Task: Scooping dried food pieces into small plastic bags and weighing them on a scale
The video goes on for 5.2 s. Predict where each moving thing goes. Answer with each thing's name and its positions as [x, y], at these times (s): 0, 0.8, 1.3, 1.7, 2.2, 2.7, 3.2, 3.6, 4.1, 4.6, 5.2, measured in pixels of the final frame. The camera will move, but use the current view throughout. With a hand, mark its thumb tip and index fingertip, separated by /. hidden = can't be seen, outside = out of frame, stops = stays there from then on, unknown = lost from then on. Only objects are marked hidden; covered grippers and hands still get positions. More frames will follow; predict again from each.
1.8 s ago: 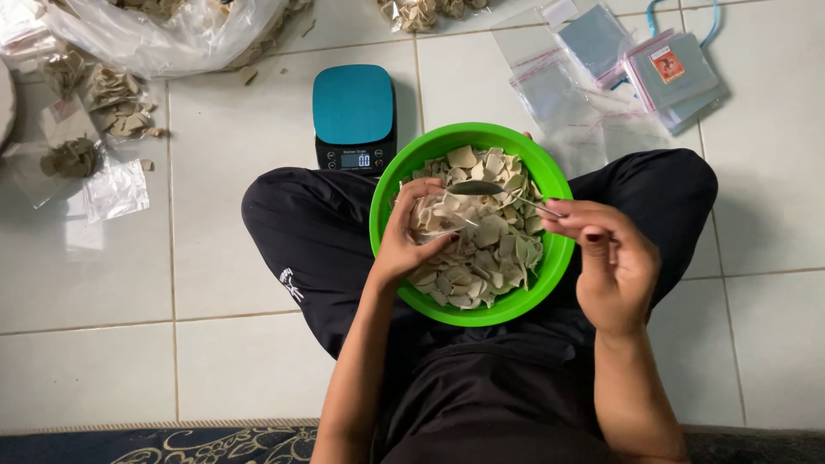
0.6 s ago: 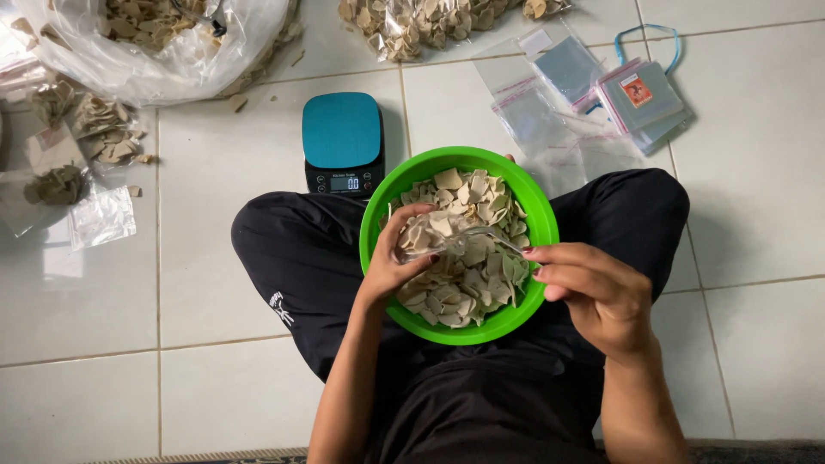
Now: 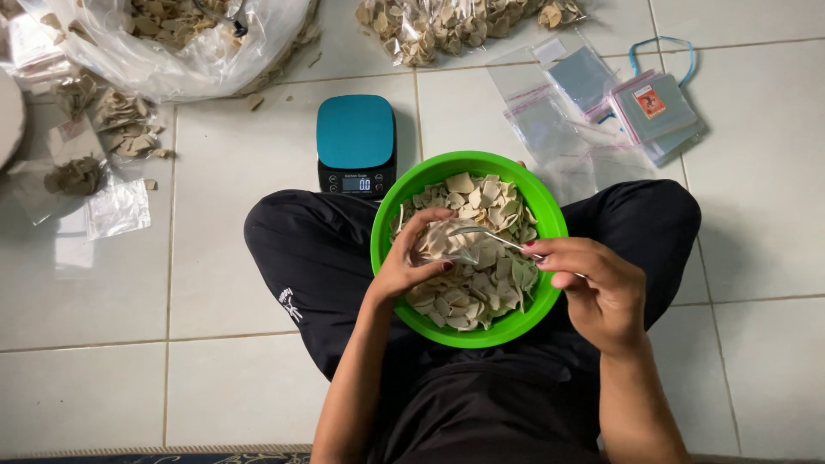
metal spoon: [504, 240] [502, 240] [535, 237] [560, 235] [583, 232] [575, 216] [538, 201] [533, 203] [527, 204] [505, 217] [588, 206]
small clear plastic bag: [446, 242] [460, 248] [453, 245] [455, 244] [459, 236] [456, 229] [449, 232] [431, 225] [410, 208] [421, 206] [426, 206]
left hand: [454, 269]/[450, 216] [458, 272]/[461, 218] [452, 266]/[453, 215] [455, 265]/[451, 215] [443, 260]/[441, 208] [397, 240]/[428, 219] [417, 243]/[401, 196] [405, 241]/[403, 209] [387, 225]/[386, 194] [384, 223]/[387, 193] [396, 224]/[392, 192]
right hand: [552, 281]/[535, 262] [571, 251]/[561, 245] [621, 226]/[604, 224] [642, 257]/[624, 248] [664, 240]/[649, 240] [660, 230]/[628, 228] [565, 213]/[555, 215] [579, 211]/[561, 217] [578, 201]/[556, 206] [562, 202]/[541, 213] [676, 194]/[645, 210]

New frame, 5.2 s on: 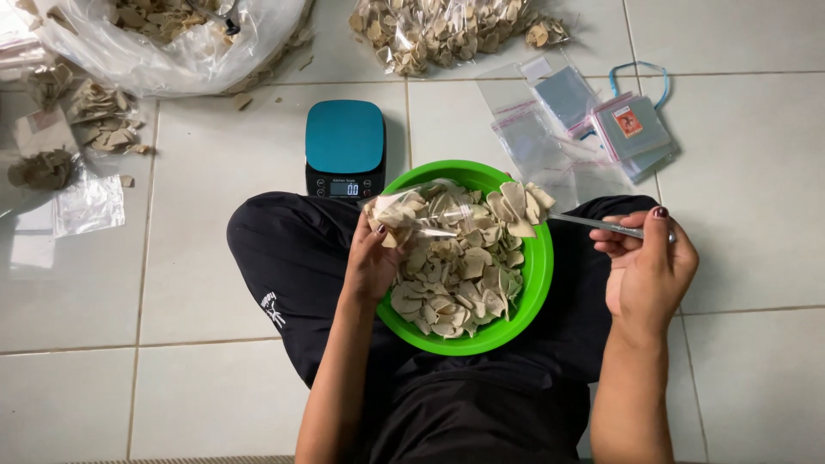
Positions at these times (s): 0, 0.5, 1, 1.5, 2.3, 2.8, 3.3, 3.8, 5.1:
metal spoon: [574, 219] [485, 227] [484, 234] [557, 221] [542, 272] [541, 272] [551, 250] [486, 230] [545, 254]
small clear plastic bag: [415, 214] [430, 224] [426, 230] [391, 227] [394, 223] [398, 225] [418, 228] [430, 237] [411, 234]
left hand: [385, 230]/[381, 199] [404, 243]/[405, 201] [391, 237]/[392, 193] [357, 227]/[378, 193] [358, 222]/[374, 191] [363, 226]/[375, 193] [388, 233]/[388, 199] [377, 229]/[394, 200] [379, 245]/[388, 197]
right hand: [656, 211]/[627, 225] [544, 222]/[519, 234] [555, 253]/[528, 258] [625, 240]/[593, 240] [583, 249]/[568, 267] [605, 252]/[583, 265] [646, 228]/[613, 248] [544, 247]/[519, 251] [592, 245]/[592, 244]

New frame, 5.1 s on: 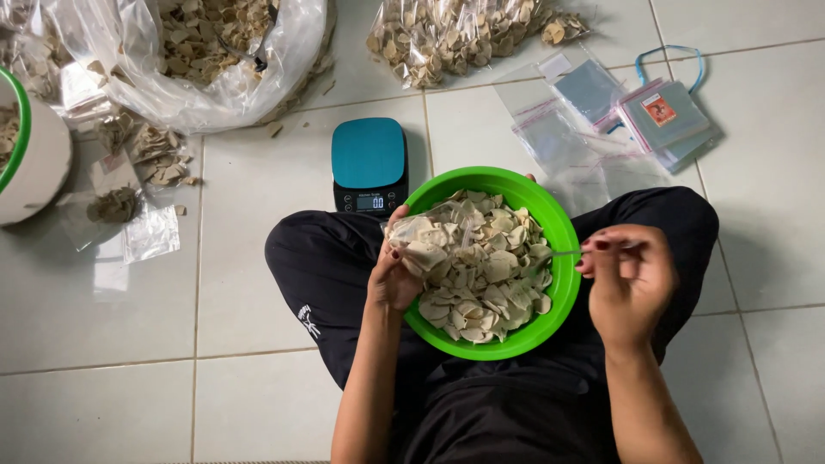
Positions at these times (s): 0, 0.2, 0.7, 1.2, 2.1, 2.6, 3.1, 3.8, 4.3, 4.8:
metal spoon: [561, 253] [524, 261] [510, 250] [518, 246] [560, 230] [564, 224] [568, 221] [566, 221] [565, 213] [574, 212]
small clear plastic bag: [429, 241] [437, 242] [462, 240] [424, 186] [371, 140] [376, 145] [369, 143] [368, 140] [374, 136] [436, 58]
left hand: [398, 253]/[406, 207] [408, 254]/[412, 202] [452, 256]/[435, 223] [420, 197]/[409, 186] [358, 144]/[358, 146] [363, 138]/[357, 141] [348, 138]/[342, 136] [354, 127]/[343, 131] [364, 122]/[366, 127] [430, 59]/[429, 62]
right hand: [608, 240]/[610, 239] [499, 268]/[519, 253] [493, 247]/[497, 239] [507, 234]/[509, 228] [584, 194]/[575, 202] [598, 185]/[589, 197] [598, 186]/[587, 198] [596, 185]/[586, 197] [592, 182]/[581, 192] [604, 187]/[591, 194]

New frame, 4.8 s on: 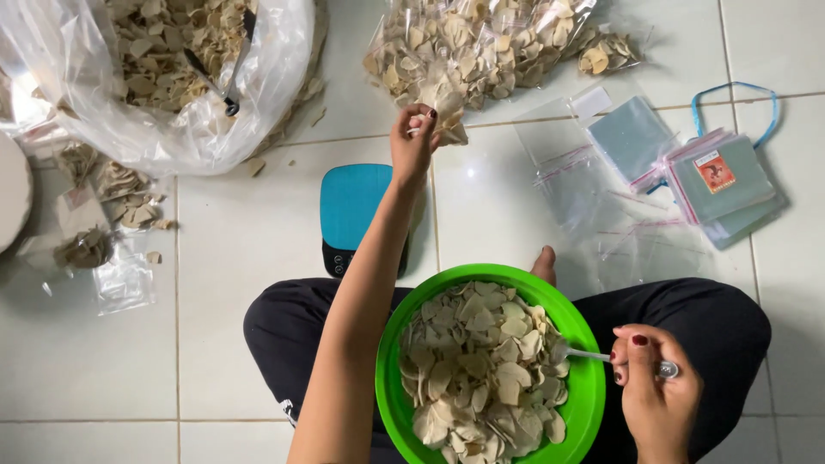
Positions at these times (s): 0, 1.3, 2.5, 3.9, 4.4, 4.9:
small clear plastic bag: [441, 110] [494, 104] stops
small clear plastic bag: [625, 222] [611, 226] [472, 442] [472, 440] [476, 445] outside
left hand: [432, 112]/[431, 115] [496, 121]/[484, 99] [479, 407]/[479, 394] [447, 396]/[435, 386] [439, 386]/[447, 390] outside/[470, 426]
right hand: [638, 337]/[620, 333] [592, 209]/[611, 207] [571, 449]/[531, 401] [525, 412]/[517, 421] [493, 460]/[494, 417] outside/[476, 395]

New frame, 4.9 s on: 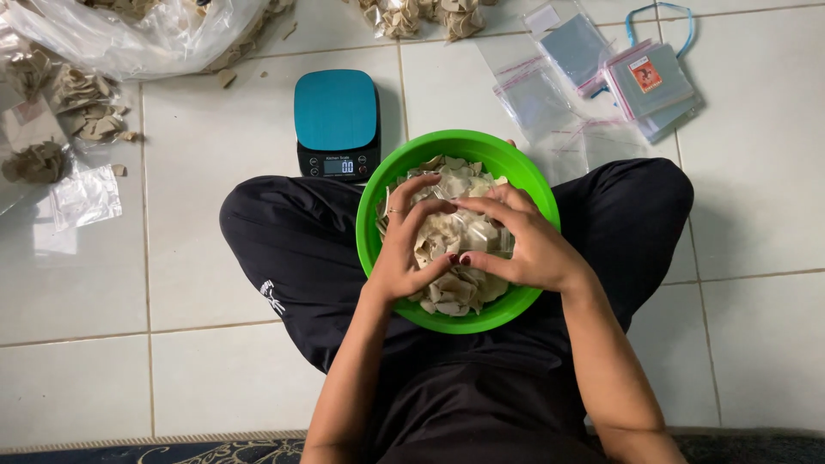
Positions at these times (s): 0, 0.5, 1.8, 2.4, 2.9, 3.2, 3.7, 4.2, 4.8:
metal spoon: hidden hidden [555, 206] [534, 230] [518, 233] [500, 224] [490, 227] [507, 230] [509, 198]
small clear plastic bag: [464, 232] [459, 210] [440, 190] [442, 193] [443, 195] [446, 198] [443, 199] [425, 196] [431, 201]
left hand: [460, 252]/[453, 212] [459, 218]/[457, 192] [407, 194]/[409, 184] [408, 196]/[411, 187] [410, 197]/[413, 188] [412, 198]/[416, 188] [419, 203]/[422, 196] [414, 199]/[408, 197] [418, 205]/[416, 201]
right hand: [465, 262]/[457, 204] [467, 221]/[468, 213] [599, 208]/[572, 208] [560, 210]/[540, 226] [564, 214]/[540, 225] [540, 214]/[520, 224] [507, 215]/[492, 226] [553, 208]/[533, 221] [558, 181]/[534, 194]

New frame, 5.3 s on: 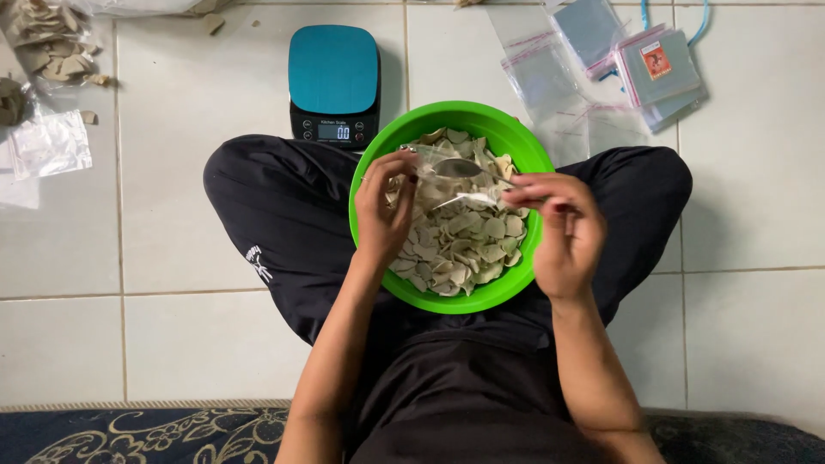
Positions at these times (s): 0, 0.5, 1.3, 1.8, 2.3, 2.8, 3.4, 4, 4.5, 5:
metal spoon: [503, 180] [535, 267] [490, 219] [487, 220] [580, 213] [508, 181] [564, 182] [506, 212] [488, 226] [507, 222]
small clear plastic bag: [447, 183] [440, 178] [445, 177] [438, 170] [438, 169] [443, 184] [434, 185] [442, 188] [438, 192] [424, 180]
left hand: [412, 173]/[413, 173] [406, 169]/[407, 167] [410, 169]/[413, 168] [407, 168]/[408, 166] [405, 170]/[409, 170] [417, 174]/[420, 174] [406, 172]/[408, 172] [407, 175]/[390, 143] [392, 169]/[390, 142] [383, 160]/[396, 161]
right hand: [558, 198]/[528, 194] [591, 230]/[568, 250] [533, 215]/[517, 219] [542, 215]/[524, 220] [653, 214]/[628, 219] [579, 194]/[551, 195] [642, 226]/[617, 212] [544, 208]/[527, 215] [520, 210]/[505, 219] [565, 205]/[546, 215]

